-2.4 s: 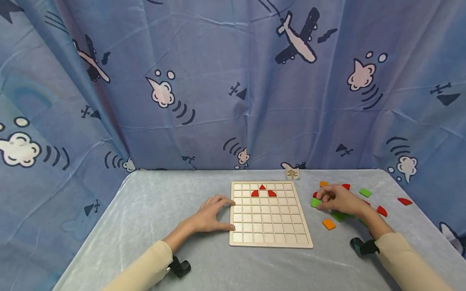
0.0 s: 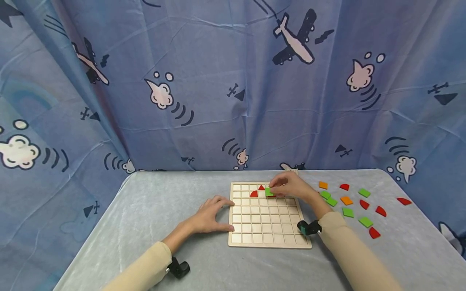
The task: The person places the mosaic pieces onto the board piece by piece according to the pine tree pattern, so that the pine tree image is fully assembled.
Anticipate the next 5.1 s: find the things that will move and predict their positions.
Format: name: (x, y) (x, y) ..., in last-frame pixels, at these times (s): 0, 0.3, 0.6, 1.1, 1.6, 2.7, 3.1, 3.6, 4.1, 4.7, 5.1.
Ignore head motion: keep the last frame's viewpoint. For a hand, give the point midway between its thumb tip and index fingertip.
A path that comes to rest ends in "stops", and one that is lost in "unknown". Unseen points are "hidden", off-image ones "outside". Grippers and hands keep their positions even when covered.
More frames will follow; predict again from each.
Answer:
right hand: (277, 188) (274, 189) (272, 188) (272, 190) (271, 191) (295, 189) (309, 191) (324, 195) (332, 204) (334, 216) (333, 222)

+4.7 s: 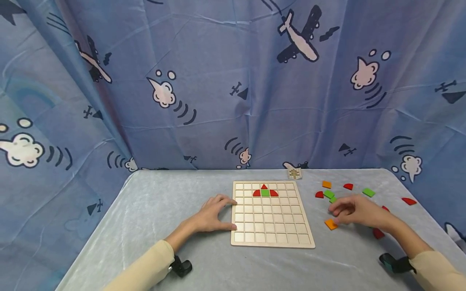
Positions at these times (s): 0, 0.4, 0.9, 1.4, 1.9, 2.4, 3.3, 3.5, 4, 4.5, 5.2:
orange square tile: (331, 225) (331, 225) (333, 224) (333, 223) (325, 218) (312, 212) (285, 199) (280, 198) (272, 198) (269, 198) (267, 200)
right hand: (338, 215) (337, 222) (338, 223) (340, 220) (332, 214) (320, 208) (293, 196) (288, 194) (280, 195) (277, 195) (276, 197)

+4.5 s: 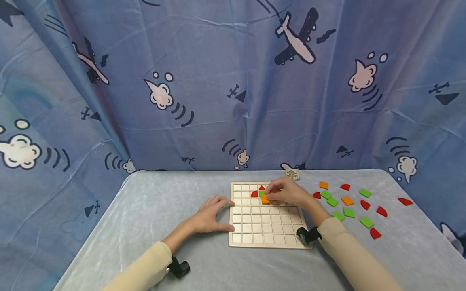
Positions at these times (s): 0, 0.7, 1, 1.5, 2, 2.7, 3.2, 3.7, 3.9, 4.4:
right hand: (274, 196) (273, 199) (273, 199) (275, 197) (288, 199) (317, 201) (338, 205) (343, 213) (343, 215) (342, 217)

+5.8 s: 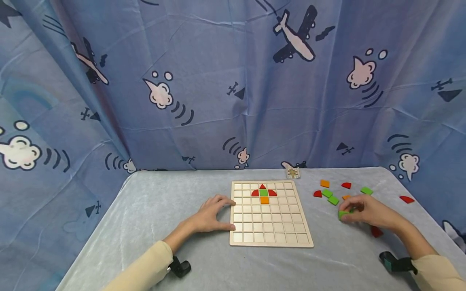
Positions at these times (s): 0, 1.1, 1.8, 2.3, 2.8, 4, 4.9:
green square tile: (342, 214) (315, 206) (305, 204) (289, 201) (272, 200) (257, 199) (255, 200)
right hand: (347, 215) (322, 204) (313, 202) (297, 199) (280, 198) (265, 197) (267, 196)

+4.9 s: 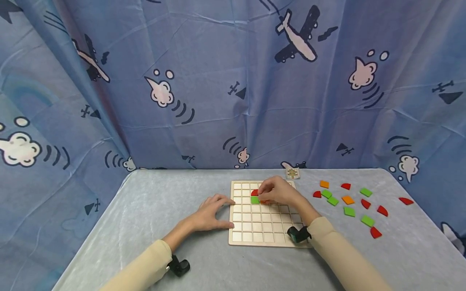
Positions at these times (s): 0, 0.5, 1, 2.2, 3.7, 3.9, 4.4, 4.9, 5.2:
green square tile: (368, 221) (368, 221) (368, 221) (368, 221) (356, 213) (350, 211) (335, 206) (321, 204) (313, 201)
right hand: (266, 196) (282, 194) (311, 201) (371, 210) (360, 210) (354, 207) (339, 203) (326, 199) (317, 196)

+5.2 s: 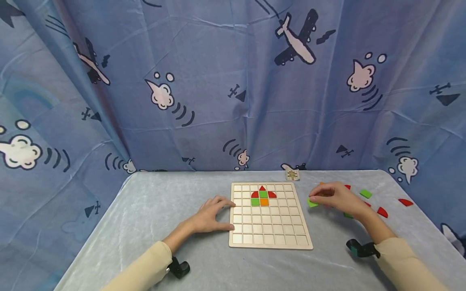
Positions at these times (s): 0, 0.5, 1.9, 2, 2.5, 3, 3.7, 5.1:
green square tile: (313, 203) (301, 202) (277, 201) (277, 201) (274, 202) stops
right hand: (317, 198) (305, 197) (284, 198) (283, 198) (281, 199) (281, 199) (282, 199) (333, 193)

